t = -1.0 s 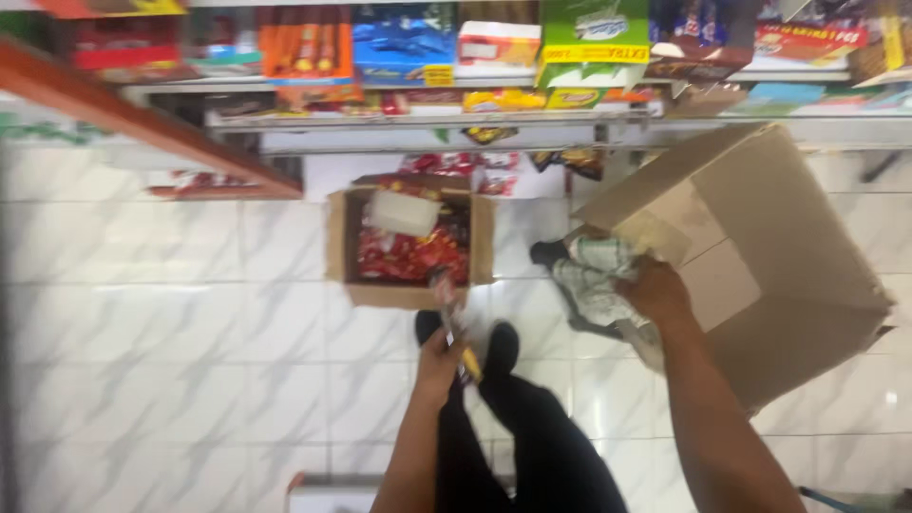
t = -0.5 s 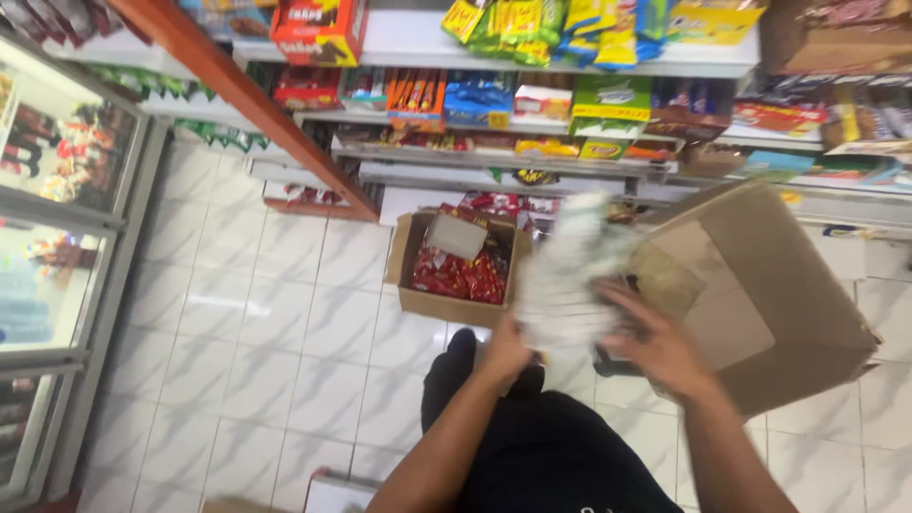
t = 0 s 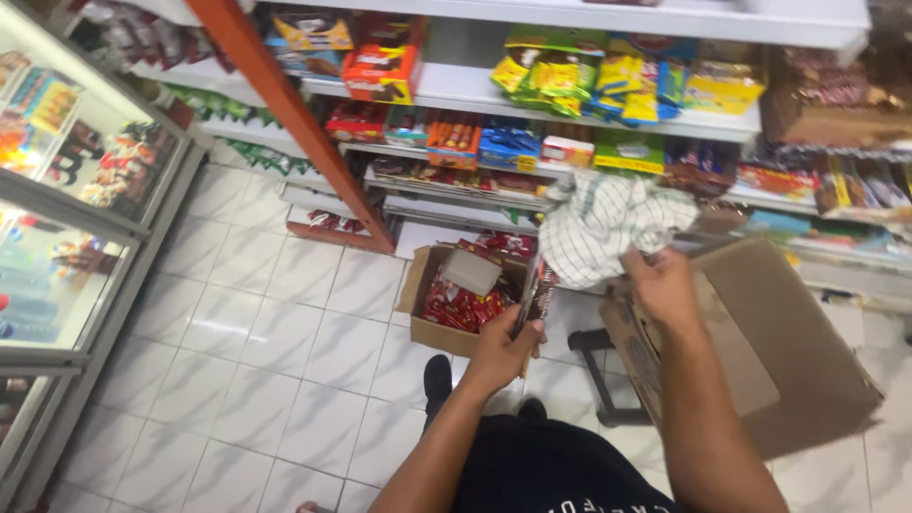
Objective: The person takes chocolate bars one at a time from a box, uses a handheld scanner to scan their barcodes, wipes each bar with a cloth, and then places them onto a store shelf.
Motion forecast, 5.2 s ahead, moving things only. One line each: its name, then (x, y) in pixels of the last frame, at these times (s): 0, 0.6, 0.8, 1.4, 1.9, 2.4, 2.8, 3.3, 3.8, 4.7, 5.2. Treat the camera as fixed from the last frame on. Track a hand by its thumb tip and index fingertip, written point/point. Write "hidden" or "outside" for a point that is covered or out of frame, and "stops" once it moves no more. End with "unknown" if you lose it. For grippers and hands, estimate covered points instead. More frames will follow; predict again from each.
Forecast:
brown and gold chocolate bar: (539, 299) (416, 240) (414, 233) (365, 209) (370, 220) (315, 220) (405, 209) (460, 230) (382, 248) (464, 203) (498, 140)
white checkered cloth: (610, 228) (544, 224) (473, 244) (426, 269) (378, 250) (322, 238) (378, 224) (480, 249) (382, 215) (452, 249) (487, 232)
left hand: (540, 323)/(539, 333) (422, 274)/(423, 279) (421, 265)/(418, 267) (368, 235)/(368, 243) (369, 250)/(373, 238) (343, 257)/(319, 222) (413, 252)/(402, 217) (451, 246)/(458, 256) (395, 239)/(394, 259) (446, 220)/(455, 224) (501, 154)/(514, 170)
right hand: (622, 253)/(619, 254) (568, 225)/(572, 225) (500, 237)/(505, 232) (496, 225)/(501, 227) (396, 237)/(398, 246) (368, 217)/(365, 218) (446, 220)/(443, 218) (477, 246)/(474, 249) (397, 202)/(393, 215) (439, 245)/(440, 243) (496, 211)/(487, 213)

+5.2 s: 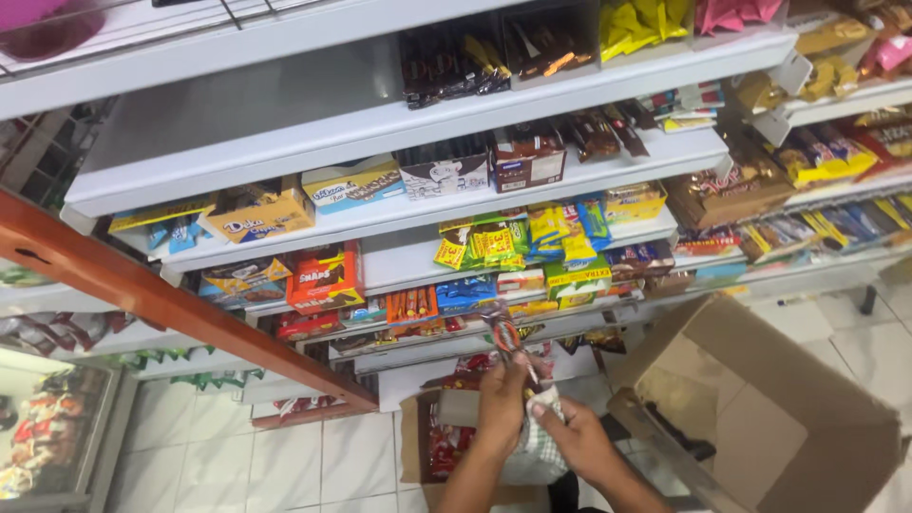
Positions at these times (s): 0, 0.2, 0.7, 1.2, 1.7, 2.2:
brown and gold chocolate bar: (510, 348) (517, 346) (490, 253) (468, 121) (444, 63) (440, 75)
white checkered cloth: (540, 439) (561, 419) (582, 413) (616, 403) (602, 363) (611, 375)
left hand: (521, 361)/(538, 369) (530, 359)/(549, 365) (508, 296)/(518, 293) (471, 131)/(481, 143) (478, 58)/(443, 55) (446, 69)/(435, 56)
right hand: (539, 414)/(529, 416) (554, 402)/(543, 404) (577, 392)/(567, 397) (620, 350)/(607, 356) (609, 330)/(598, 332) (613, 337)/(605, 342)

